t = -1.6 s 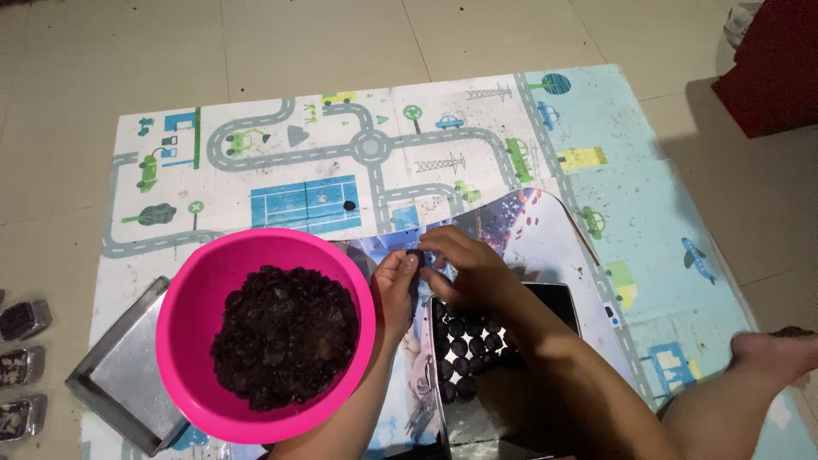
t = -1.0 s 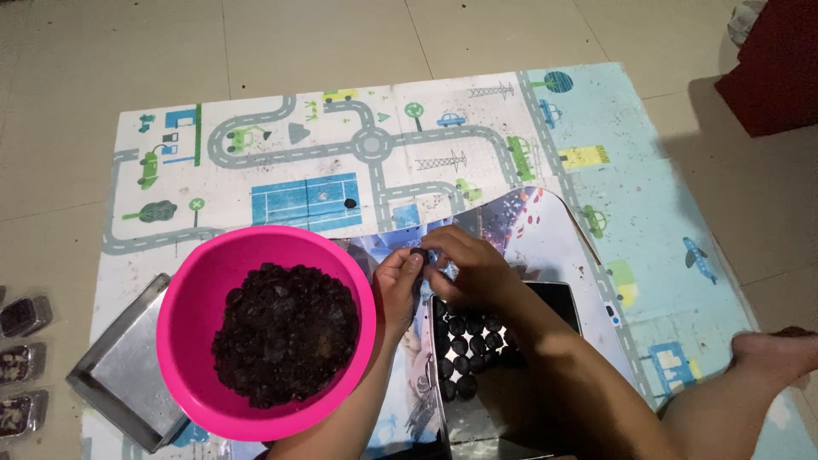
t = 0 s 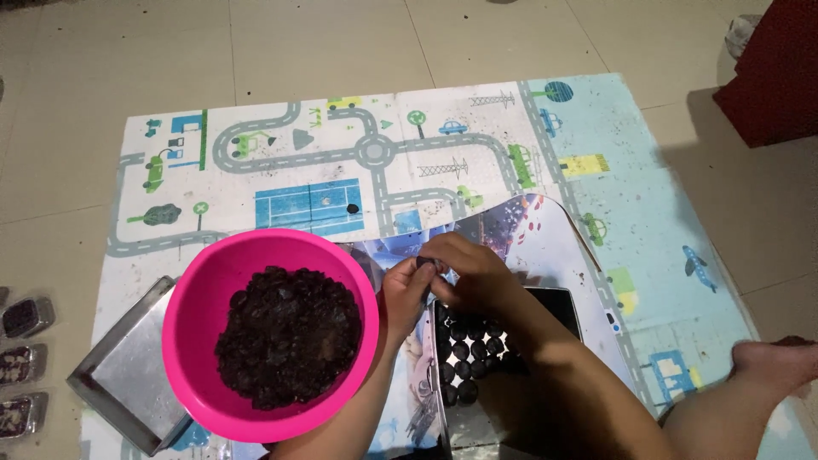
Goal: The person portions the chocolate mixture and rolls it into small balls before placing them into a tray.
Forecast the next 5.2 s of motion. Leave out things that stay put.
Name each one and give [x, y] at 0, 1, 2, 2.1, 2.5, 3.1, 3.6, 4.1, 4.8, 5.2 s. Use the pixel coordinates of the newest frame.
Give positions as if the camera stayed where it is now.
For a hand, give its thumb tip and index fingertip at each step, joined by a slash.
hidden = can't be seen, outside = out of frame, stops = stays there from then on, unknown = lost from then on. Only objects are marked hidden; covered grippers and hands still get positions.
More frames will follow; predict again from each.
left hand: [435, 262]/[439, 272] [428, 259]/[435, 273] [420, 258]/[424, 250] [425, 257]/[430, 247] [422, 261]/[421, 246] [421, 258]/[418, 246] [428, 258]/[416, 236] [424, 257]/[423, 243] stops
right hand: [432, 269]/[420, 256] [432, 272]/[423, 260] [428, 267]/[423, 251] [430, 265]/[424, 251] [440, 258]/[436, 245] [441, 254]/[434, 238] [436, 256]/[428, 247] stops

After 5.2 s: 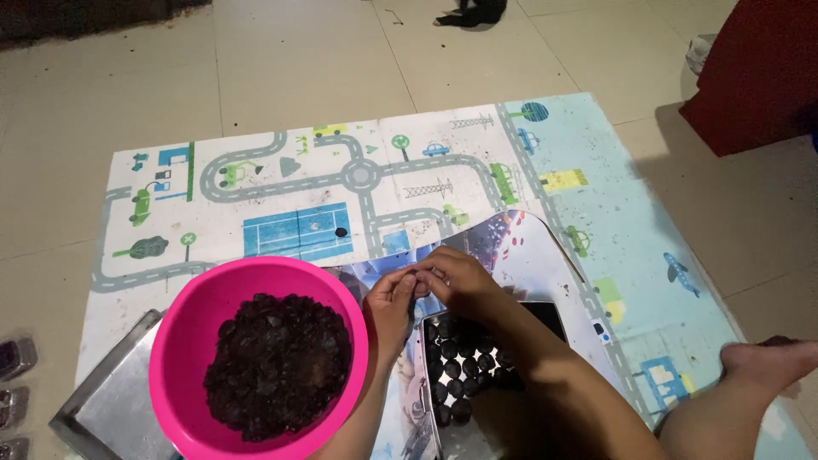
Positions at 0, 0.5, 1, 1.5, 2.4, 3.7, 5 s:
small dark chocolate ball: [417, 276] [419, 270] [413, 270] [413, 272] [415, 273] [420, 267] [539, 343]
left hand: [410, 278]/[411, 267] [413, 278]/[409, 263] [408, 277]/[410, 263] [410, 278]/[417, 271] [423, 287]/[417, 264] [429, 283]/[422, 267] [423, 279]/[421, 268]
right hand: [419, 278]/[414, 274] [425, 275]/[421, 265] [419, 279]/[414, 271] [422, 284]/[411, 272] [424, 277]/[418, 268] [428, 274]/[418, 259] [551, 354]/[549, 331]

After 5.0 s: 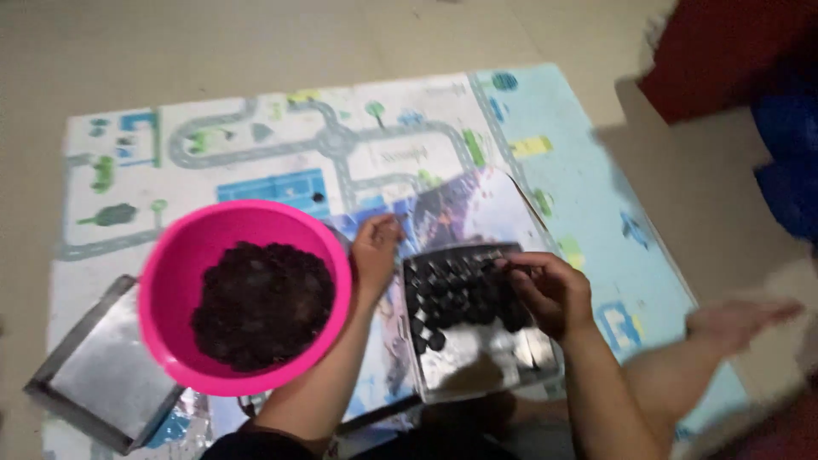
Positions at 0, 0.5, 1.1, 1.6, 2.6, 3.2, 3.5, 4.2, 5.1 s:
small dark chocolate ball: [502, 268] [485, 318] [467, 330] hidden hidden hidden hidden hidden hidden
left hand: [395, 227]/[393, 217] [397, 220]/[396, 210] [398, 222]/[396, 213] [394, 231]/[396, 220] [417, 254]/[419, 238] [419, 248]/[421, 238] [419, 245]/[422, 236] [413, 244]/[420, 237] [411, 249]/[417, 241]
right hand: [513, 276]/[511, 257] [483, 334]/[477, 317] [473, 335]/[475, 327] [457, 341]/[458, 347] [465, 351]/[495, 348] [434, 335]/[453, 333] [420, 340]/[446, 335] [456, 348]/[450, 342] [458, 347]/[453, 337]

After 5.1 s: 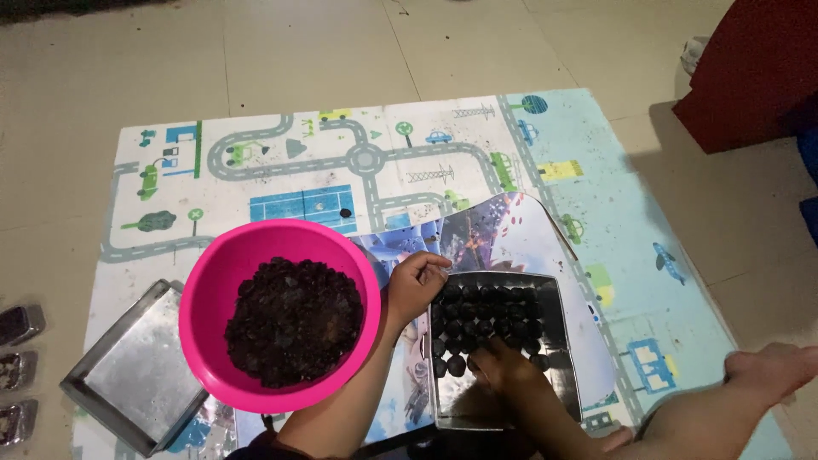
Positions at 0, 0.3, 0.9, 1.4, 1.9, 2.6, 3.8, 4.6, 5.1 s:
right hand: [482, 378]/[477, 367] [450, 377]/[443, 343] [346, 308]/[341, 290] [253, 337]/[240, 288] [252, 313]/[254, 292] [313, 293]/[309, 282] [308, 298]/[310, 291] [299, 317]/[301, 304] [304, 334]/[305, 325]

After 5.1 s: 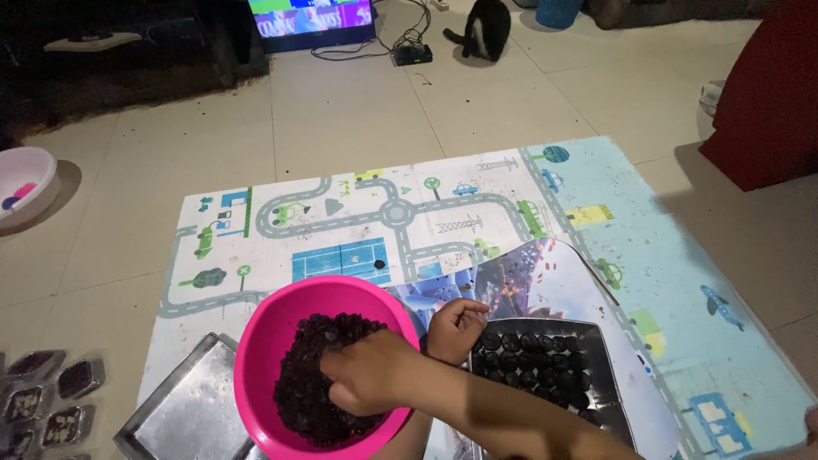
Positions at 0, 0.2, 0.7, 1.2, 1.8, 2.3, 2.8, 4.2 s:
left hand: [481, 321]/[486, 313] [478, 320]/[485, 312] [469, 318]/[478, 315] [460, 311]/[474, 305] [460, 302]/[462, 286] [470, 308]/[474, 299] [456, 299]/[465, 305] [464, 302]/[472, 311]
right hand: [341, 384]/[342, 375] [342, 387]/[339, 378] [406, 374]/[407, 368] [480, 303]/[478, 300] [468, 315]/[461, 294] stops

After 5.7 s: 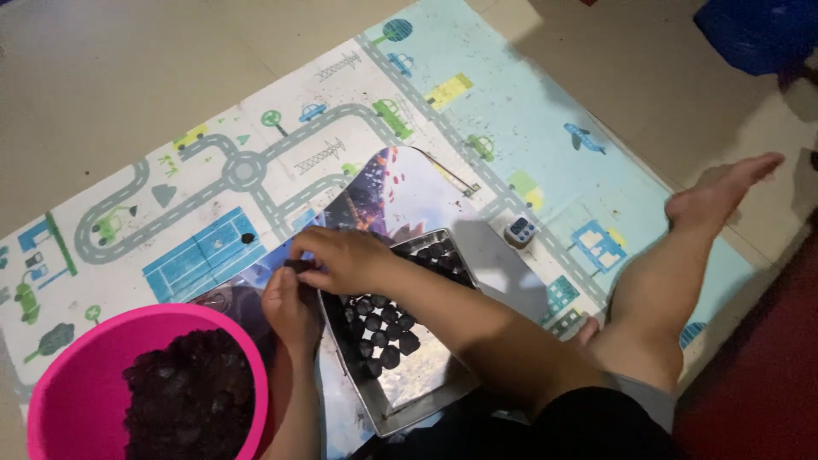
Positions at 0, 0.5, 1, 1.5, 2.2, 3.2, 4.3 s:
small dark chocolate ball: [298, 266] [307, 258] [313, 264] [309, 269] [304, 270] [310, 272] [310, 278]
left hand: [285, 270]/[302, 279] [300, 267]/[318, 267] [311, 268]/[310, 259] [300, 271]/[309, 265] [288, 272]/[305, 268] [295, 276]/[318, 273] [302, 278]/[324, 285]
right hand: [307, 280]/[298, 259] [315, 266]/[305, 254] [319, 283]/[301, 234] [318, 278]/[306, 267] [314, 285]/[297, 262] [313, 289]/[287, 265] [314, 294]/[299, 272]

